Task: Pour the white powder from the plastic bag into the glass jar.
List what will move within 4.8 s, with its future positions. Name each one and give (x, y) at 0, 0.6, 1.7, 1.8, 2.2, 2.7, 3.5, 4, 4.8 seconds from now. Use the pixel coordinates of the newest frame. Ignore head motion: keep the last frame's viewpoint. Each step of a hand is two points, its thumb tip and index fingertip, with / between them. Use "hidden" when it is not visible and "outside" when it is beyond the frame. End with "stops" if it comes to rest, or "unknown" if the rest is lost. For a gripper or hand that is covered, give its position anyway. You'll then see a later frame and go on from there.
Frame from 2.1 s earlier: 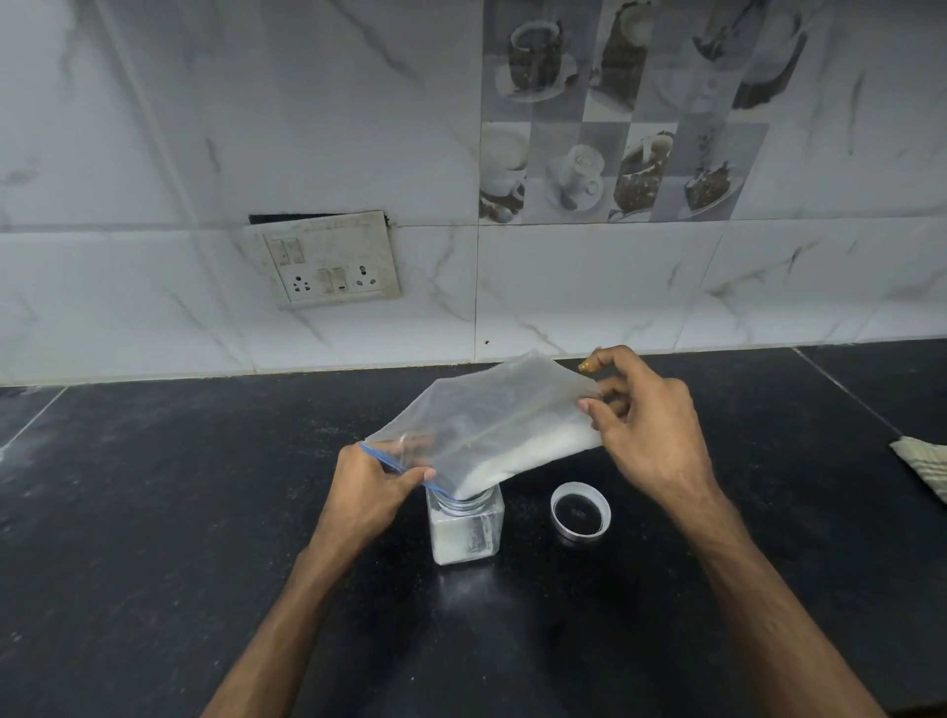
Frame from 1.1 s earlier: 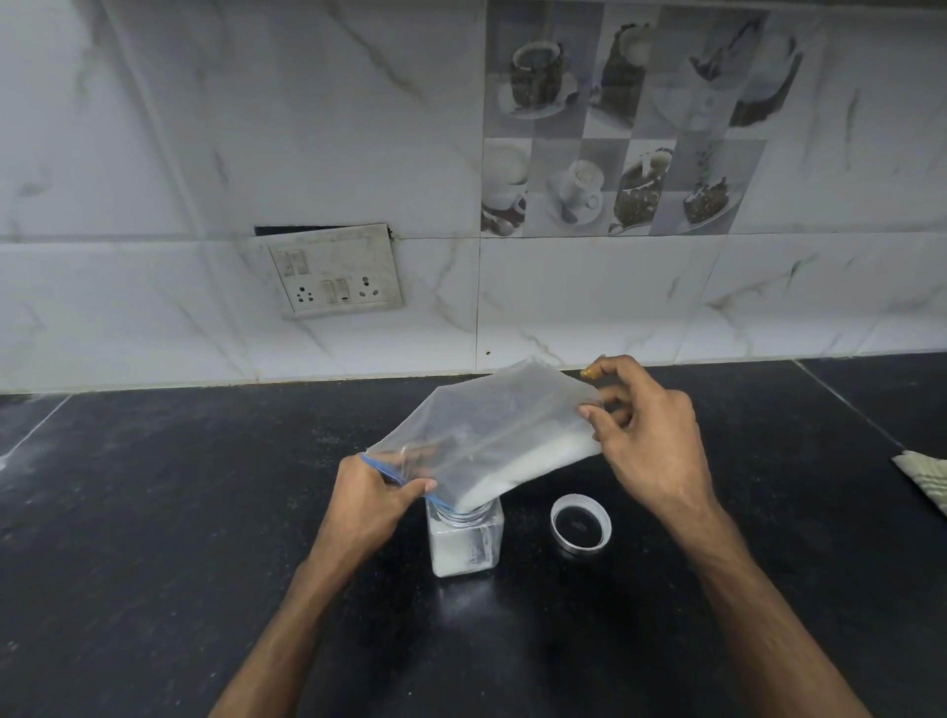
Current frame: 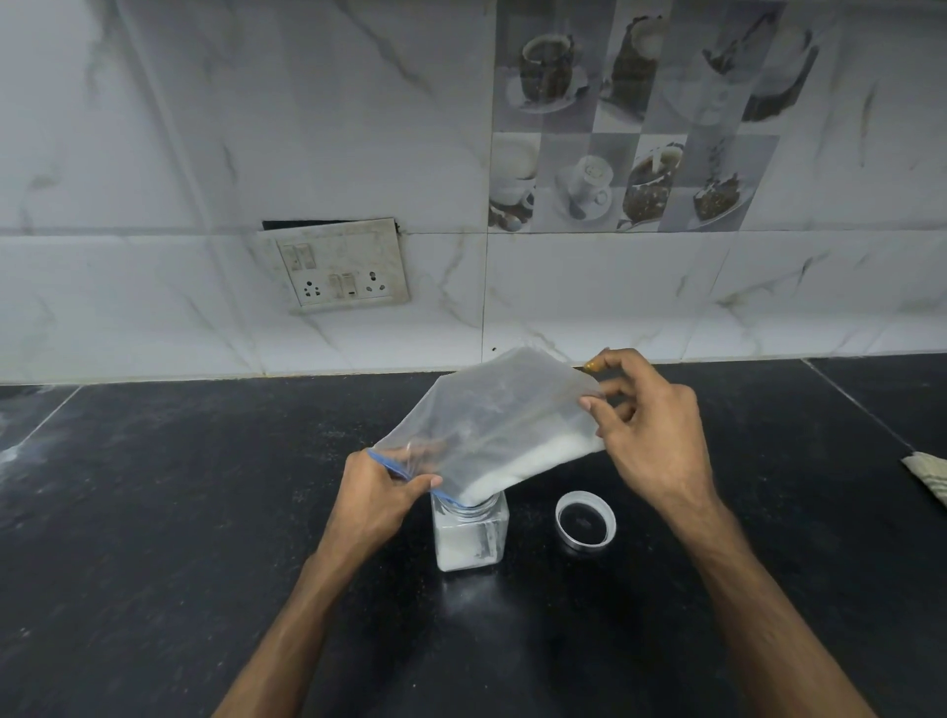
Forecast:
right hand: (579, 399)/(586, 368) (580, 393)/(587, 365) (584, 412)/(594, 394) (588, 439)/(593, 403) (589, 434)/(605, 407) (583, 429)/(615, 399) (591, 417)/(600, 396) (578, 435)/(606, 408) (571, 431)/(611, 395)

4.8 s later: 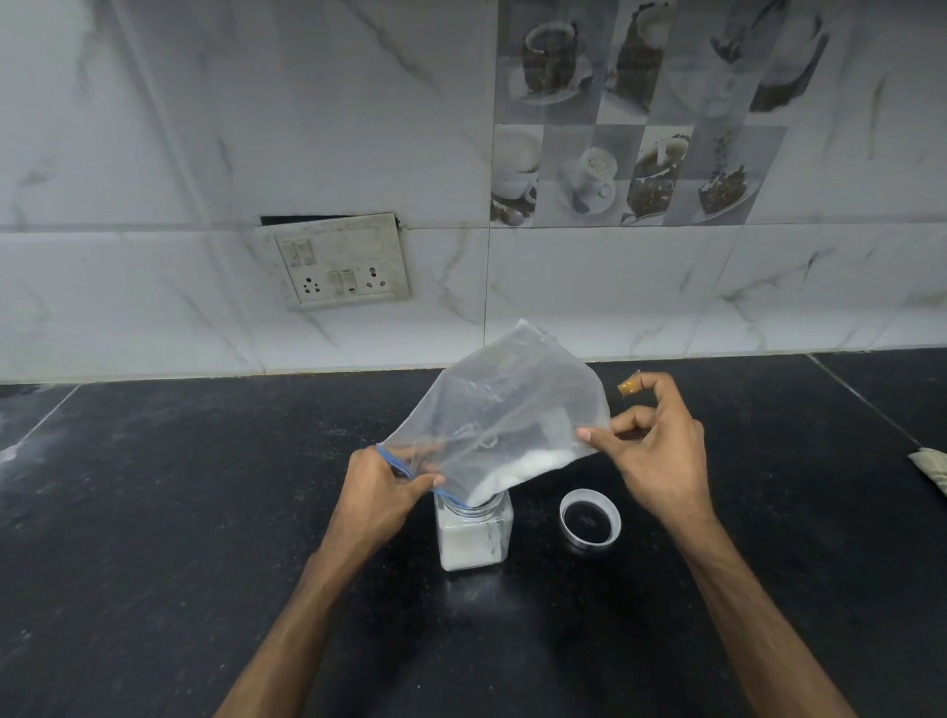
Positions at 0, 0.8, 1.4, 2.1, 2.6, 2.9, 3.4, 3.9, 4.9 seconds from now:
right hand: (577, 430)/(618, 393) (572, 432)/(610, 393) (575, 433)/(593, 409) (577, 428)/(604, 406) (566, 466)/(588, 395) (574, 458)/(590, 401) (571, 456)/(603, 405) (574, 446)/(601, 403) (575, 459)/(586, 429)

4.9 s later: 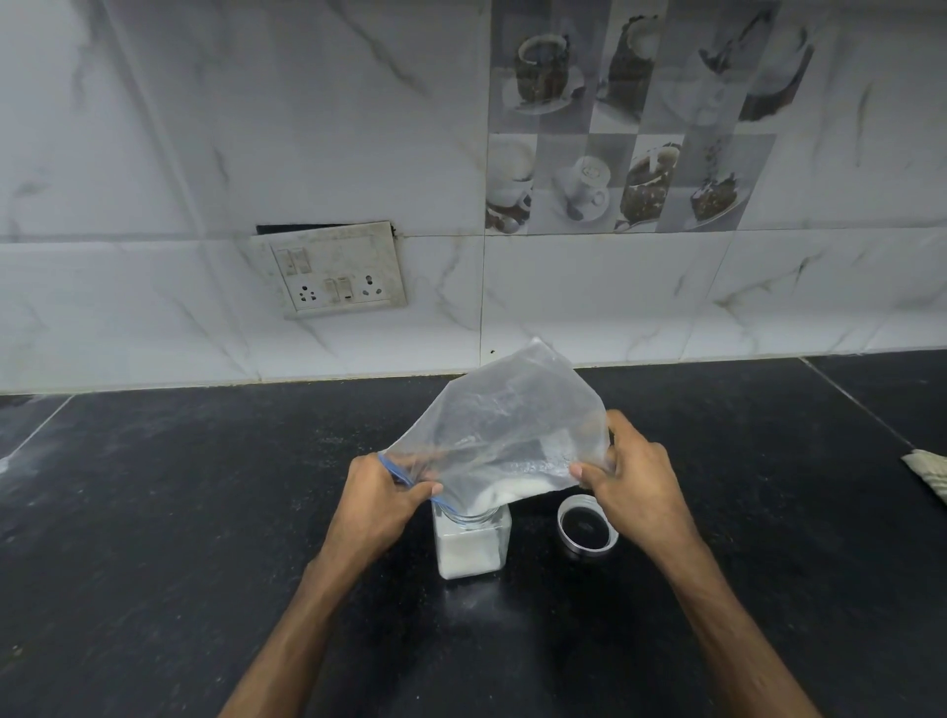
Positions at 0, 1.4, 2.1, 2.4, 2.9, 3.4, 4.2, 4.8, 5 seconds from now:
right hand: (573, 465)/(583, 435) (564, 467)/(585, 430) (562, 470)/(589, 431) (561, 470)/(592, 431) (567, 470)/(593, 436) (562, 472)/(594, 441) (554, 477)/(586, 423) (558, 456)/(591, 420) (560, 464)/(593, 415)

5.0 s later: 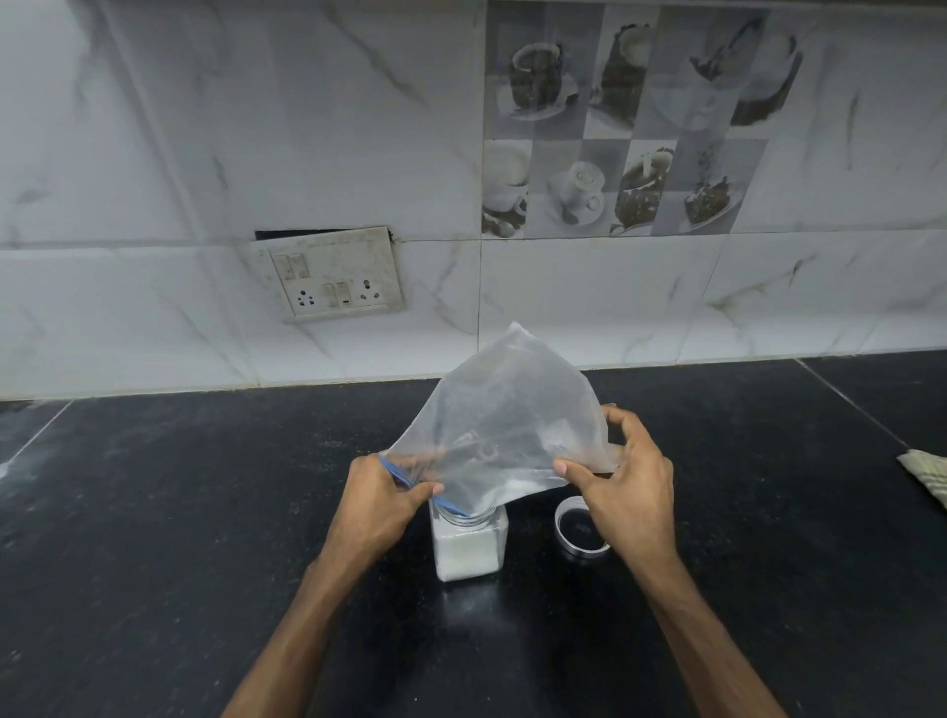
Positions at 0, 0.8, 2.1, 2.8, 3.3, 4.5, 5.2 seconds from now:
clear plastic zip bag with blue seal: (505, 422) (496, 409) (457, 408) (465, 418) (471, 414) (499, 417) (430, 475)
left hand: (440, 484)/(442, 457) (441, 479)/(444, 452) (426, 491)/(427, 470) (431, 496)/(425, 474) (434, 492)/(428, 472) (406, 388)/(408, 382) (365, 443)/(312, 380)
right hand: (556, 464)/(587, 416) (552, 448)/(584, 413) (519, 423)/(546, 376) (488, 462)/(512, 430) (504, 458)/(524, 433) (478, 470)/(518, 293) (489, 436)/(532, 387)

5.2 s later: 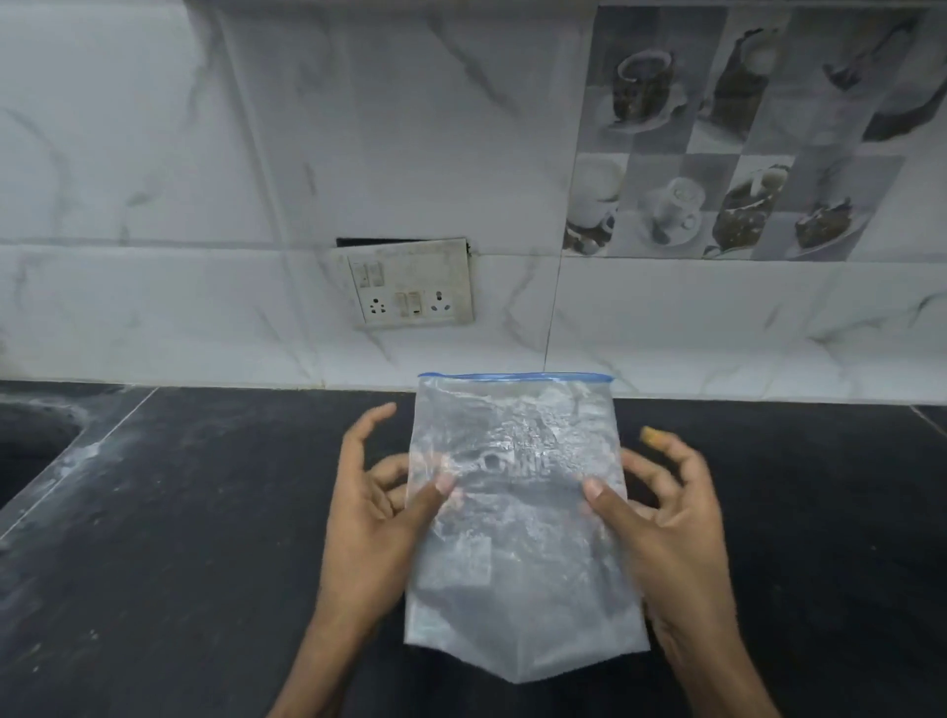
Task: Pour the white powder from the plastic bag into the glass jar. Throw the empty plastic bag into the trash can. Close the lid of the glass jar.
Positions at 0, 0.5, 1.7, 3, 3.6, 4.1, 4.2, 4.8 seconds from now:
clear plastic zip bag with blue seal: (521, 521) (516, 509) (504, 609) outside outside outside outside hidden
left hand: (453, 479)/(401, 405) (457, 517)/(448, 488) (436, 550)/(461, 540) outside outside outside outside (529, 521)/(505, 473)
right hand: (587, 484)/(637, 432) (589, 542)/(621, 467) (553, 546)/(538, 555) outside outside outside outside (530, 554)/(535, 538)

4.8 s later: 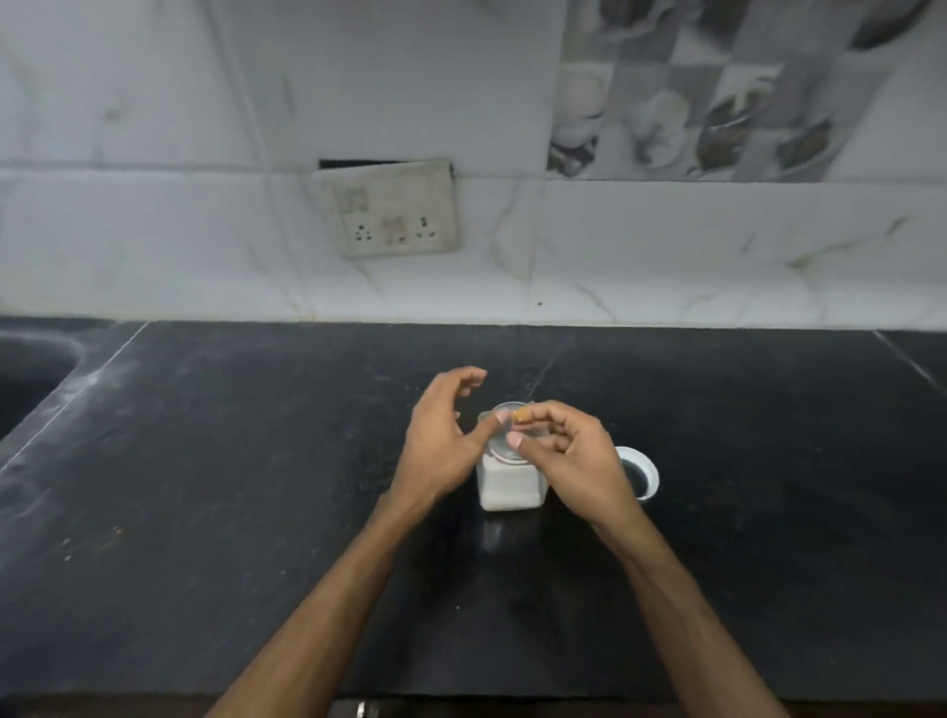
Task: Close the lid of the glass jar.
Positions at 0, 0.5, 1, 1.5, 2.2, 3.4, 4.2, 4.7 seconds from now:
round silver-rimmed jar lid: (635, 474) (611, 470) (599, 414) (524, 423) (515, 423) stops
left hand: (506, 413)/(484, 373) (561, 465)/(512, 391) (560, 465)/(509, 396) (546, 459)/(509, 400) (551, 459)/(490, 387) (541, 465)/(496, 395) (544, 477)/(500, 399) (545, 480)/(501, 399)
right hand: (505, 436)/(510, 422) (585, 496)/(611, 442) (580, 402)/(626, 370) (506, 439)/(540, 390) (489, 445)/(524, 407) (480, 453)/(510, 403) (492, 435)/(533, 364) (493, 453)/(513, 372)

